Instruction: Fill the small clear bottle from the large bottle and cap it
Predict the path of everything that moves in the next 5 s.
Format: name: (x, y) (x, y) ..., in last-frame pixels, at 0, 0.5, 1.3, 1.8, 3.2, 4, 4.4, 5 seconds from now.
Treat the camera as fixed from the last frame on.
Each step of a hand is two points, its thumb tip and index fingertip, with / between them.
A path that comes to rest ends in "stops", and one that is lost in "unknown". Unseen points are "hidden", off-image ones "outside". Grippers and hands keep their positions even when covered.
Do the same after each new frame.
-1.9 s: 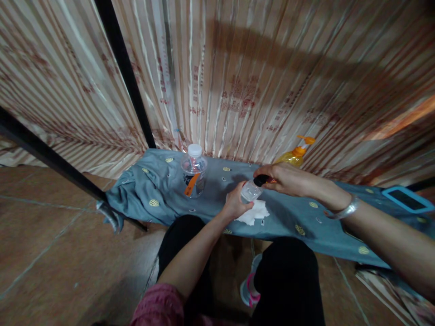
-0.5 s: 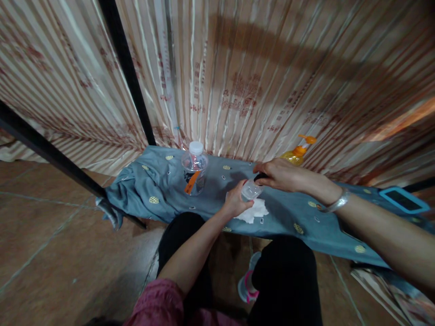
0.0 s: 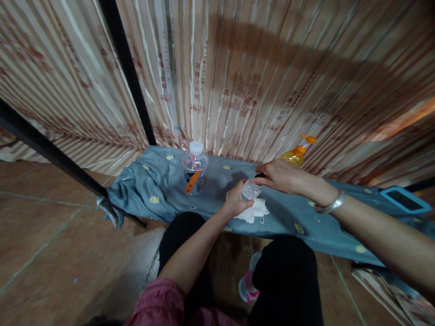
white tissue: (254, 211) (254, 211) (254, 211) (254, 211) (245, 214) (249, 189) (246, 180) (261, 189)
left hand: (253, 202)/(249, 182) (253, 202)/(249, 181) (253, 202)/(250, 181) (252, 202)/(249, 181) (251, 200)/(249, 182) (249, 194)/(250, 187) (247, 200)/(250, 190) (252, 200)/(249, 183)
right hand: (255, 180)/(260, 174) (259, 186)/(252, 174) (258, 184)/(258, 178) (256, 183)/(261, 178) (251, 207)/(251, 208) (264, 191)/(261, 181) (248, 180)/(250, 178) (260, 186)/(257, 184)

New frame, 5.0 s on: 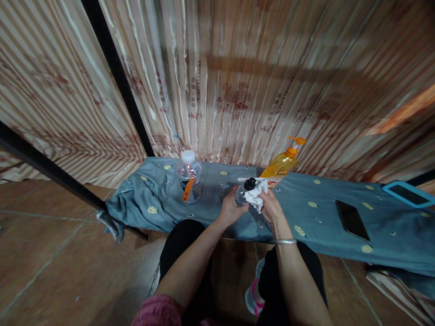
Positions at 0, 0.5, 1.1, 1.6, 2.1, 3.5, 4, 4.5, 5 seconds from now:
small clear bottle with pink label: (243, 195) (244, 193) (247, 195) (248, 196) (247, 198) (249, 199) (248, 198) (246, 199) (224, 183)
black bottle cap: (249, 184) (249, 183) (251, 182) (254, 183) (257, 185) (259, 186) (257, 185) (253, 188) (224, 168)
white tissue: (257, 193) (251, 178) (254, 190) (257, 184) (259, 195) (259, 213) (263, 206) (255, 212) (229, 216)
left hand: (248, 205)/(244, 188) (247, 203)/(244, 189) (248, 208)/(239, 186) (246, 219)/(241, 190) (240, 212)/(240, 190) (242, 210)/(243, 192) (252, 211)/(247, 189) (250, 209)/(243, 195) (229, 188)/(219, 181)
right hand: (253, 190)/(252, 188) (252, 177)/(247, 184) (243, 193)/(245, 188) (246, 185)/(250, 187) (248, 195)/(253, 191) (246, 212)/(245, 218) (246, 209)/(245, 208) (243, 216)/(242, 216) (226, 229)/(236, 200)

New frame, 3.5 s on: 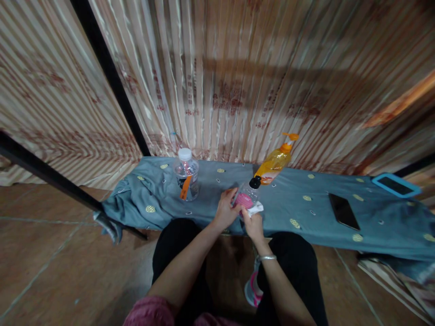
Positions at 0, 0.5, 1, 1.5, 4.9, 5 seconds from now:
small clear bottle with pink label: (246, 196) (245, 194) (242, 195) (220, 181) (272, 181) (272, 181)
black bottle cap: (255, 182) (253, 182) (249, 184) (221, 165) (286, 165) (286, 165)
white tissue: (256, 208) (259, 201) (252, 208) (226, 213) (255, 205) (257, 202)
left hand: (239, 206)/(240, 188) (249, 206)/(243, 186) (246, 205)/(240, 191) (225, 184)/(216, 178) unknown
right hand: (243, 207)/(242, 214) (243, 205)/(242, 204) (240, 212)/(239, 212) (224, 225)/(233, 197) (258, 212)/(256, 202) (255, 210)/(255, 201)

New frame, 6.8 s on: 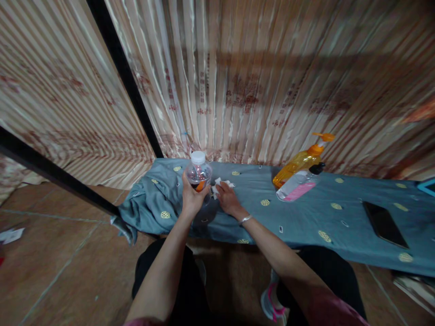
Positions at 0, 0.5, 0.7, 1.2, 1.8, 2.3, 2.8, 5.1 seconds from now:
white tissue: (220, 187) (284, 221) (280, 215) (211, 223) (285, 213) (223, 194) (254, 197) (250, 213)
large clear bottle with white cap and orange handle: (198, 177) (198, 178) (198, 178) (199, 177) (199, 178) (199, 177) (201, 177) (202, 185)
left hand: (210, 186)/(188, 168) (210, 186)/(188, 169) (210, 187)/(188, 169) (210, 187)/(188, 168) (210, 187)/(188, 169) (210, 187)/(188, 168) (211, 187)/(191, 167) (210, 219)/(186, 201)
right hand: (218, 195)/(215, 187) (284, 227)/(279, 216) (277, 219)/(275, 210) (211, 236)/(203, 224) (287, 216)/(284, 208) (226, 200)/(222, 192) (258, 195)/(254, 196) unknown

